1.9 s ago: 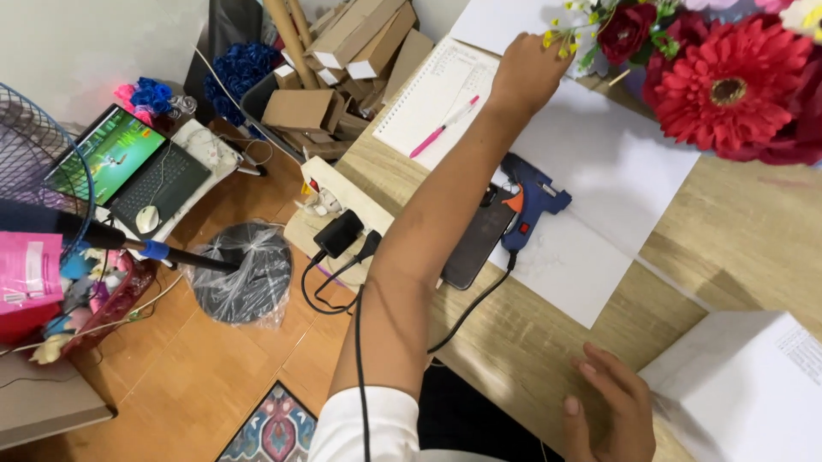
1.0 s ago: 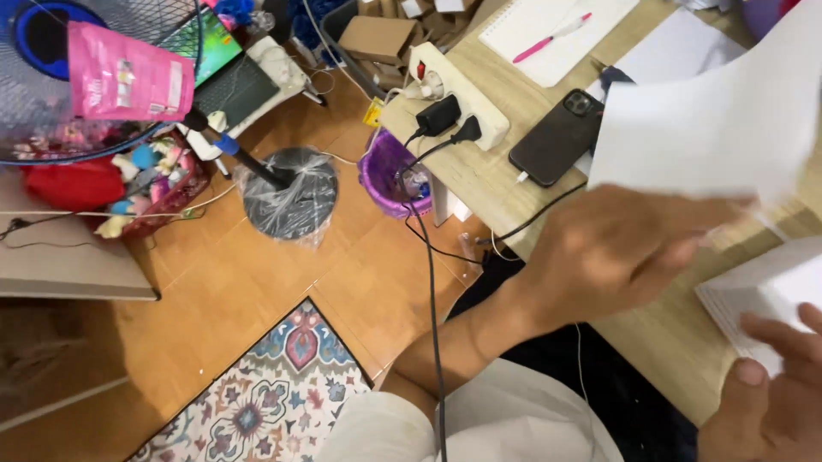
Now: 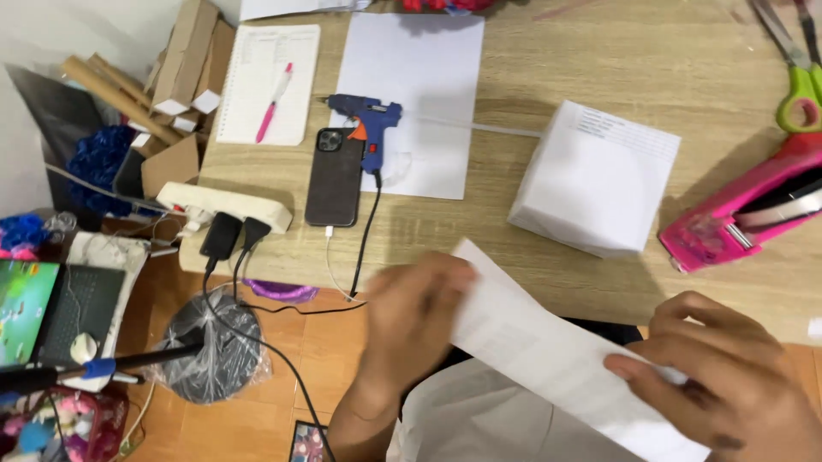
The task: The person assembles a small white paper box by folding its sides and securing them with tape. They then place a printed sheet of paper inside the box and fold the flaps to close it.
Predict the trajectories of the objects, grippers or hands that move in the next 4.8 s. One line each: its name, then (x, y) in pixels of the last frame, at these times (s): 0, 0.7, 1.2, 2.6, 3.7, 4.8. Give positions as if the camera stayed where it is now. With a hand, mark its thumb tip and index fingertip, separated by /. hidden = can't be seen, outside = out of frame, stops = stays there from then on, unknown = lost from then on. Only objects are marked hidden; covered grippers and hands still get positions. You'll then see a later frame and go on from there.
white paper box: (597, 177) (597, 177) (597, 177) (600, 169) (647, 214) (563, 278)
printed sheet of paper: (565, 359) (570, 291) (587, 264) (561, 245) (602, 183) (455, 215)
left hand: (459, 274)/(470, 280) (462, 197)/(440, 235) (481, 159)/(443, 199) (480, 148)/(458, 148) (590, 237)/(549, 168) (540, 325)/(543, 233)
right hand: (622, 370)/(628, 361) (693, 283)/(688, 289) (696, 245)/(691, 254) (582, 233)/(579, 198) (609, 247)/(776, 155) (618, 362)/(705, 203)

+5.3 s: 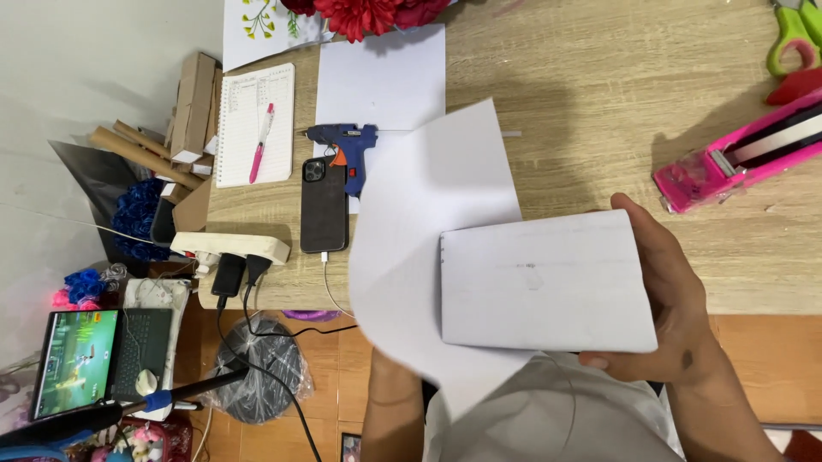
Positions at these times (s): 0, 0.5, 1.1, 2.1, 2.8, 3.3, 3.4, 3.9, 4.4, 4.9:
white paper box: (546, 282) (585, 233) (594, 215) (579, 187) (594, 178) (682, 150) (609, 163) (545, 185) (547, 165) (560, 182)
printed sheet of paper: (417, 244) (488, 216) (522, 208) (506, 204) (518, 209) (512, 211) (505, 219) (516, 269) (529, 241) (538, 175)
left hand: (511, 334)/(498, 257) (519, 257)/(510, 193) (538, 217)/(495, 152) (453, 193)/(467, 152) (448, 198)/(467, 154) (431, 191)/(476, 177) (453, 208)/(466, 203) (457, 192)/(477, 179) (509, 282)/(510, 267) (540, 290)/(531, 268)
right hand: (589, 362)/(629, 201) (660, 243)/(613, 145) (646, 209)/(625, 156) (587, 248)/(632, 150) (614, 234)/(629, 167) (737, 215)/(684, 141) (669, 241)/(679, 157) (569, 242)/(596, 169) (567, 221)/(594, 155) (575, 244)/(605, 178)

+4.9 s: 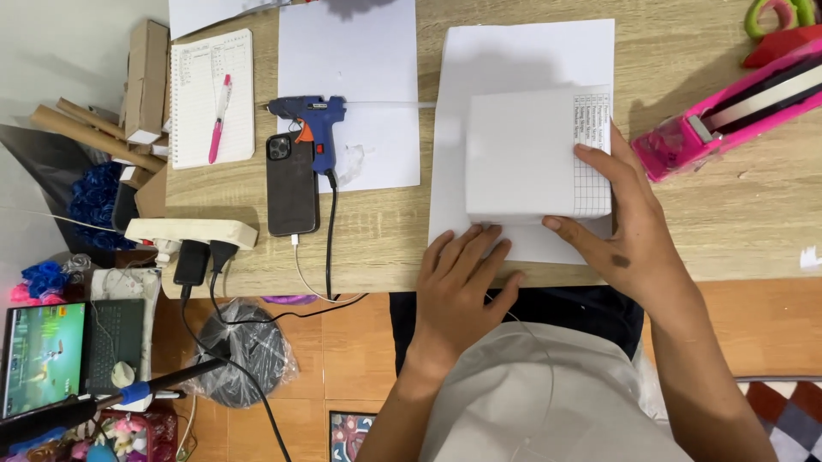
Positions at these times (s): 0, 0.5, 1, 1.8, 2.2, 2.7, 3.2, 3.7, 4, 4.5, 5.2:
white paper box: (537, 154) (545, 68) (545, 68) (545, 68) (545, 68) (545, 68) (545, 68) (545, 68) (541, 65) (536, 64) (542, 58)
printed sheet of paper: (514, 148) (510, 145) (516, 72) stops
pink tape dispenser: (732, 115) (732, 115) (787, 93) (803, 105) (781, 100) (768, 101) (758, 101) (757, 81) stops
left hand: (517, 268)/(508, 245) (522, 266)/(513, 242) (559, 217)/(523, 168) (759, 150)/(721, 168) (716, 180)/(684, 197) (686, 167)/(667, 184) (634, 169)/(626, 178) (556, 176)/(571, 147) (556, 162)/(567, 130) (555, 160)/(565, 132) (526, 165)/(543, 166)
right hand: (552, 219)/(582, 148) (542, 243)/(536, 216) (688, 152)/(723, 135) (690, 187)/(702, 178) (691, 179)/(702, 166) (685, 179)/(700, 168) (697, 167)/(730, 148) (560, 144)/(557, 130) (563, 117)/(573, 84) (553, 115)/(556, 91) (580, 108)/(556, 83)

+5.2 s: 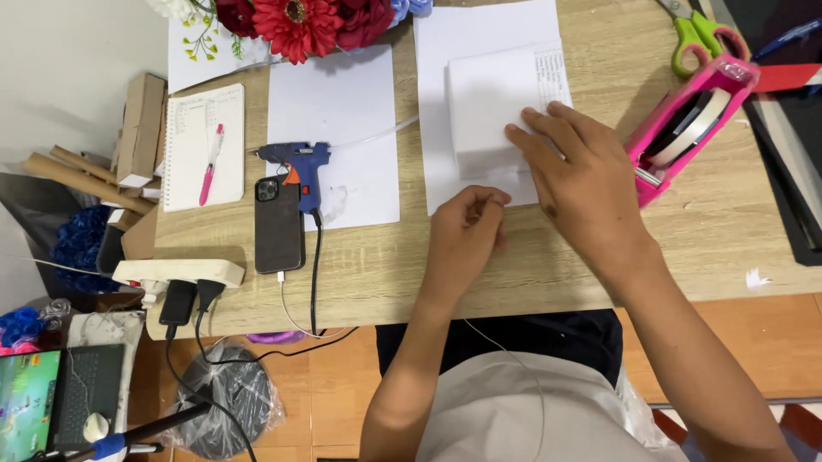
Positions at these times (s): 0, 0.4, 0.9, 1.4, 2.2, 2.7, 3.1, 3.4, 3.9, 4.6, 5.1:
printed sheet of paper: (482, 109) (482, 109) (482, 109) (482, 109) (482, 109) (440, 123) (438, 117) (436, 112) (430, 102) (428, 106) (427, 85)
left hand: (495, 201)/(511, 201) (499, 191)/(500, 170) (509, 171)/(515, 179) (511, 179)/(521, 192) (490, 214)/(491, 213) (460, 203)/(472, 216) (468, 196)/(475, 211) (473, 173)/(477, 184) (468, 161)/(475, 171) (453, 158)/(468, 169) (455, 158)/(478, 130)
right hand: (539, 151)/(515, 131) (561, 166)/(516, 130) (551, 160)/(513, 130) (528, 159)/(512, 131) (516, 169)/(522, 175) (517, 167)/(521, 167) (516, 169)/(519, 170) (520, 173)/(520, 169) (517, 170)/(521, 177) (503, 158)/(507, 173) (496, 154)/(503, 166)

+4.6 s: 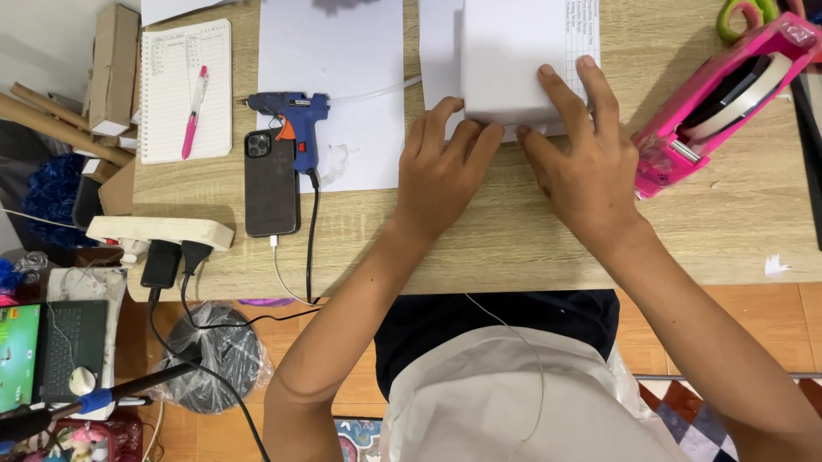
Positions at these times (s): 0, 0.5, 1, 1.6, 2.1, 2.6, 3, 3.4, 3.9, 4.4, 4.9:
white paper box: (527, 62) (527, 63) (535, 53) (536, 51) (545, 45) (553, 81) (453, 77) (331, 124) (320, 147) (388, 203) (401, 191)
printed sheet of paper: (443, 58) (442, 33) (449, 27) (450, 26) (455, 18) (541, 204) (556, 127) (485, 161) (487, 144) (550, 107) (512, 155)
left hand: (473, 119)/(489, 133) (474, 120)/(506, 87) (520, 123)/(506, 82) (499, 122)/(506, 79) (517, 117)/(494, 30) (546, 170)/(477, 11) (455, 158)/(406, 62) (387, 211)/(394, 127) (372, 220)/(434, 165) (386, 216)/(436, 173) (413, 228)/(439, 166)
right hand: (526, 122)/(530, 140) (519, 118)/(526, 132) (542, 138)/(545, 137) (546, 120)/(551, 113) (580, 113)/(564, 54) (687, 155)/outside (664, 134)/(732, 59) (633, 89)/(574, 79) (633, 74)/(623, 6) outside (602, 58)/(587, 43)

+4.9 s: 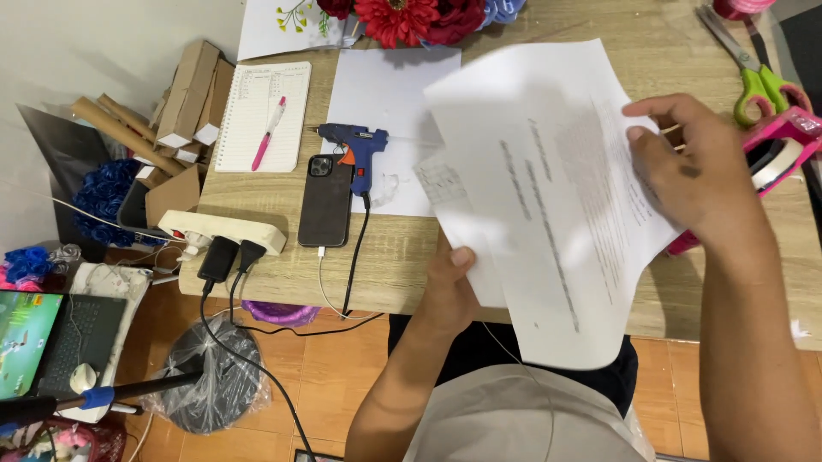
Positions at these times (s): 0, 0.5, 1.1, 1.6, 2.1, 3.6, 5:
white paper box: (460, 218) (499, 191) (505, 230) (509, 263) hidden hidden hidden
printed sheet of paper: (559, 199) (595, 221) (569, 211) (559, 201) (562, 199) (577, 194) (562, 161)
left hand: (470, 249)/(492, 202) (516, 258)/(482, 163) (519, 254)/(523, 219) (517, 273)/(519, 262) (462, 216)/(429, 248) (491, 199)/(456, 230) (559, 229)/(562, 201)
right hand: (639, 130)/(625, 118) (740, 209)/(724, 115) (587, 212)/(559, 139) (527, 208)/(485, 186) (504, 238)/(487, 233) (629, 199)/(647, 239) (517, 175)/(514, 136)

